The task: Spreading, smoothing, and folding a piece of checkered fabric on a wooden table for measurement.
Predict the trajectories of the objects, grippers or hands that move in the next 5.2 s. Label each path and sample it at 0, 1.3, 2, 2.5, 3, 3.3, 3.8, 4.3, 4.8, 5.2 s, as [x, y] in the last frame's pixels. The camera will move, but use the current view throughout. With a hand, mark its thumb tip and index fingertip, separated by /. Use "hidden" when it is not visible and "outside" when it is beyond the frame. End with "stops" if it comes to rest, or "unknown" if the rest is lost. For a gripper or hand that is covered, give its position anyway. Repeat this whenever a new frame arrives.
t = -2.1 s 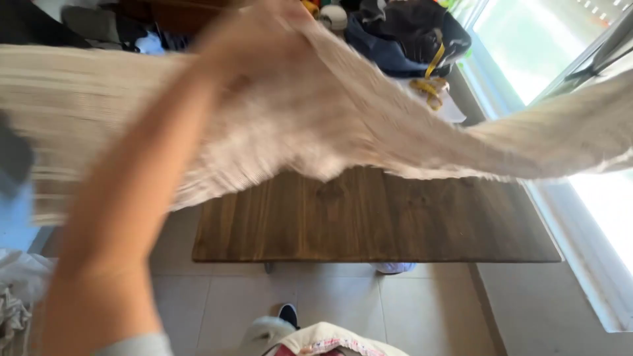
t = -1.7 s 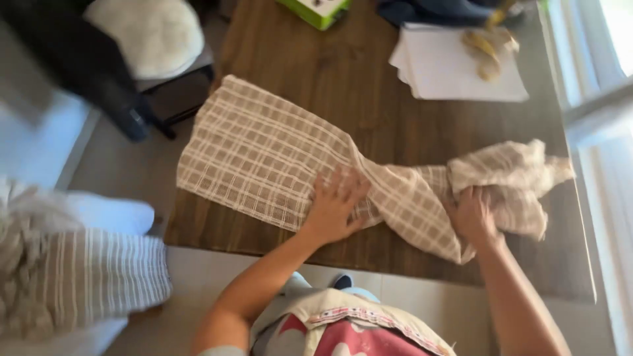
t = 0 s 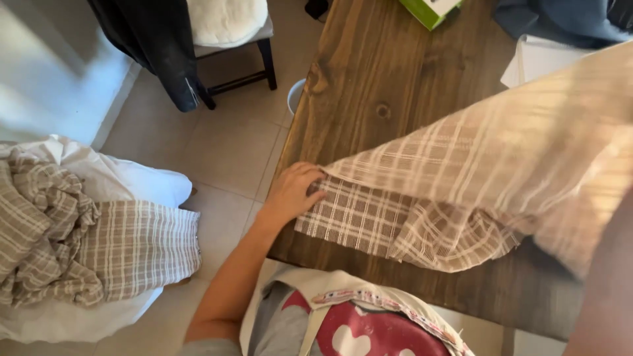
beige checkered fabric: [485, 178] [458, 178] [466, 169] [463, 171] [464, 172] [461, 175] [460, 174] [461, 172] [458, 173] [464, 174]
left hand: [325, 199]/[324, 180] [404, 159]/[414, 142] [341, 214]/[357, 188] [302, 192]/[312, 189] [311, 176]/[302, 186] [313, 162]/[305, 164] [316, 159]/[302, 158] [366, 204]/[375, 179] [364, 206]/[370, 180] [343, 168]/[337, 150]

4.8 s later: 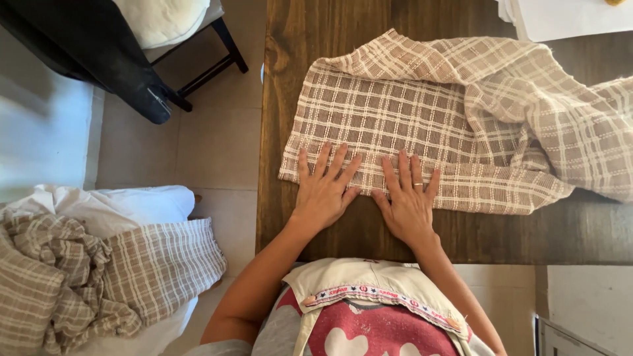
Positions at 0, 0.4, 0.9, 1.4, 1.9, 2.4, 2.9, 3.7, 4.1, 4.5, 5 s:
beige checkered fabric: [455, 127] [461, 126] [467, 128] [471, 128] [472, 129] [475, 129] [475, 130] [485, 131] [476, 132] [466, 126] [462, 127]
left hand: [361, 188]/[360, 158] [327, 153]/[316, 135] [304, 155]/[296, 144] [305, 155]/[297, 150] [305, 152]/[298, 150] [305, 153]/[298, 150] [292, 150]/[281, 155] [358, 180]/[347, 138] [375, 191]/[359, 144] [382, 184]/[377, 158] [382, 181]/[372, 173]
right hand: [371, 190]/[385, 157] [402, 178]/[416, 156] [404, 172]/[411, 169] [404, 169]/[415, 159] [399, 166]/[420, 152] [397, 163]/[435, 139] [420, 164]/[453, 145] [606, 184]/[589, 185] [552, 199]/[551, 175] [426, 188]/[434, 164] [417, 181]/[422, 175]

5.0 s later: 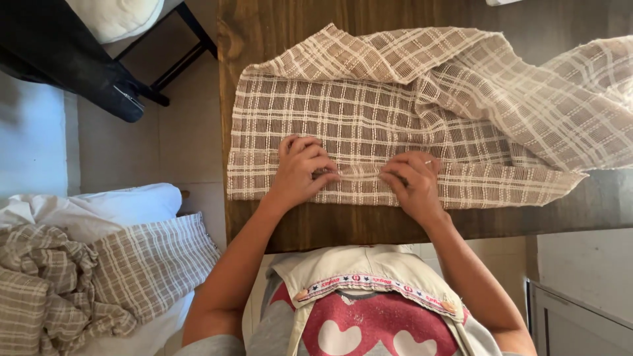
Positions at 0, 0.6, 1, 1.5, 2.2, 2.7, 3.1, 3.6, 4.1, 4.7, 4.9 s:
left hand: [342, 179]/[334, 170] [342, 164]/[329, 163] [350, 171]/[348, 169] [323, 166]/[310, 159] [273, 173]/[265, 170] [267, 180]/[264, 153] [263, 181]/[263, 162] [254, 192]/[259, 165] [296, 203]/[307, 192] [327, 228]/[325, 184] [320, 220]/[317, 182]
right hand: [379, 175]/[384, 169] [383, 168]/[386, 168] [384, 168]/[388, 166] [386, 166]/[390, 166] [386, 171]/[388, 167] [391, 173]/[393, 169] [388, 177]/[393, 174] [393, 196]/[392, 189] [389, 192]/[388, 178] [338, 234]/[345, 187] [344, 226]/[344, 191]

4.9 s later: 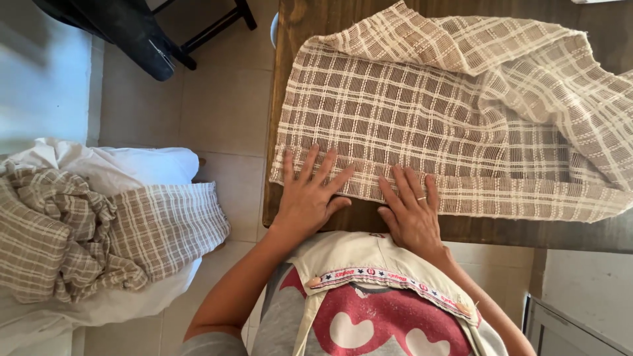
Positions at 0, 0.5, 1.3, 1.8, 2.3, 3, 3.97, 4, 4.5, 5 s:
beige checkered fabric: [465, 114] [464, 117] [465, 116] [466, 120] [464, 116] [463, 118] [470, 122] [469, 123] [508, 188] [582, 238]
left hand: [353, 204]/[355, 164] [334, 179]/[333, 150] [300, 166]/[276, 139] [283, 160]/[288, 143] [355, 199]/[360, 177] [372, 219]/[371, 170] [299, 187]/[302, 161] [296, 186]/[300, 166] [280, 288]/[297, 279] [318, 178]/[315, 151]
right hand: [373, 213]/[380, 178] [368, 219]/[377, 178] [401, 189]/[414, 172] [406, 181]/[415, 184] [377, 192]/[379, 185] [372, 192]/[375, 176] [454, 233]/[469, 200] [467, 233]/[479, 201] outside unknown

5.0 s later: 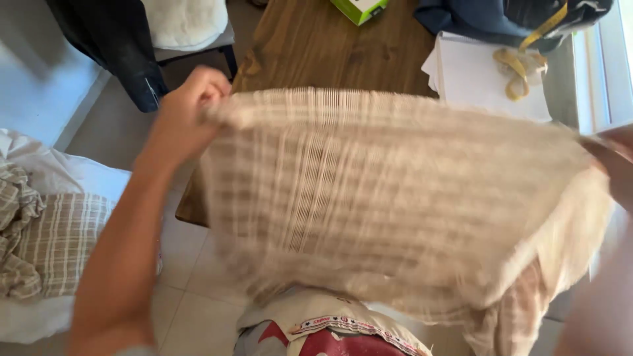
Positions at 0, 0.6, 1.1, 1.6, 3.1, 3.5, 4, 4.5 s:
beige checkered fabric: [405, 203] [385, 142] [377, 145] [405, 164] [424, 176] [421, 170] [383, 161] [368, 142]
left hand: [222, 122]/[223, 102] [255, 28]/[257, 13] [239, 181]/[229, 172] [304, 218]/[307, 172] [317, 236]/[308, 185] [312, 209]/[298, 180] [274, 76]/[267, 78] [271, 40]/[268, 44]

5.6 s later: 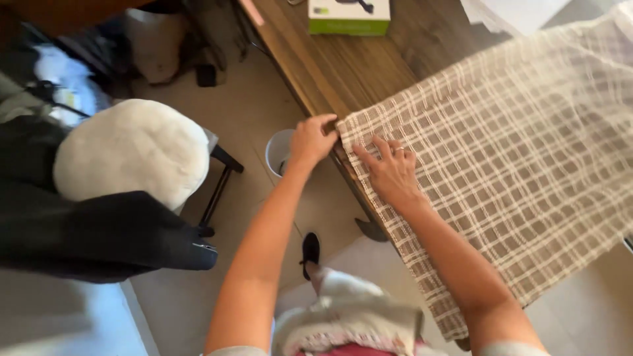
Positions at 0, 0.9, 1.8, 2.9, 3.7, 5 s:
beige checkered fabric: [514, 163] [481, 124] [446, 119] [448, 121] [447, 118] [463, 127]
left hand: [337, 128]/[336, 113] [350, 103]/[352, 104] [344, 90]/[345, 97] [343, 95]/[346, 102] [342, 94]/[347, 103] [413, 92]/[426, 83]
right hand: [375, 159]/[357, 144] [367, 137]/[367, 125] [364, 124]/[370, 127] [354, 126]/[360, 125] [350, 117]/[356, 114] [341, 111]/[352, 102]

